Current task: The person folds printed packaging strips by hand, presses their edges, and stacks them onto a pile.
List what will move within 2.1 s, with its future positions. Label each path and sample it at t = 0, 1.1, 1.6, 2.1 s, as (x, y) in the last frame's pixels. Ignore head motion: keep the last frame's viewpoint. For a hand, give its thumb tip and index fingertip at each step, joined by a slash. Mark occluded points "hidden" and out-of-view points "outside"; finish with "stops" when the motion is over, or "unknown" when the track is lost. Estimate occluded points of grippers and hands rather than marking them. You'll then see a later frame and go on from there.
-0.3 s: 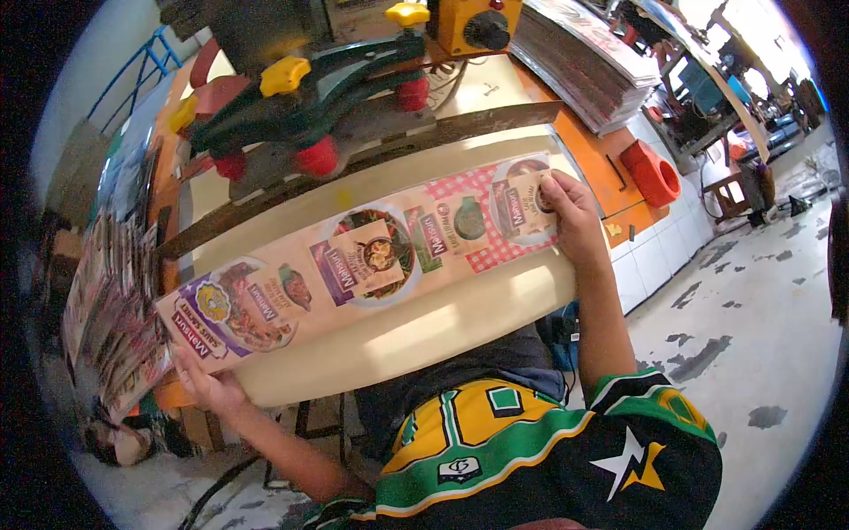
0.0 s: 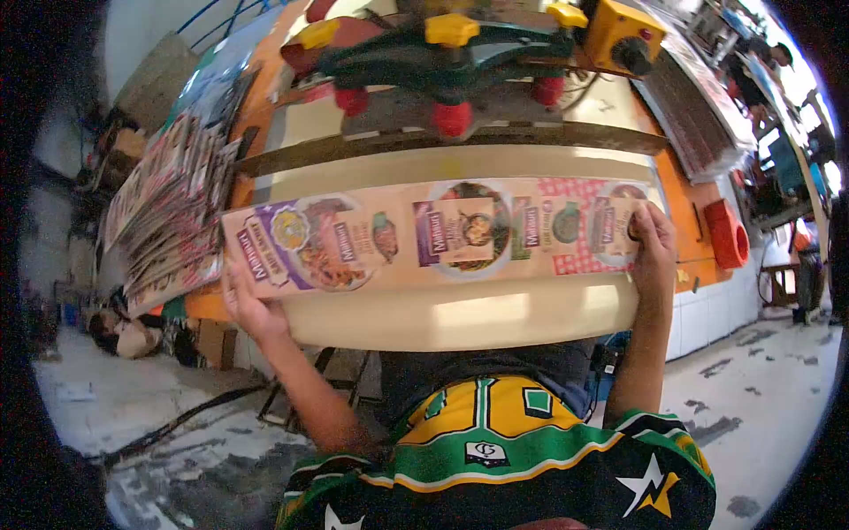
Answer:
left hand: (231, 270)/(232, 260) (233, 265)/(239, 258) (230, 265)/(240, 259) (246, 292)/(254, 265)

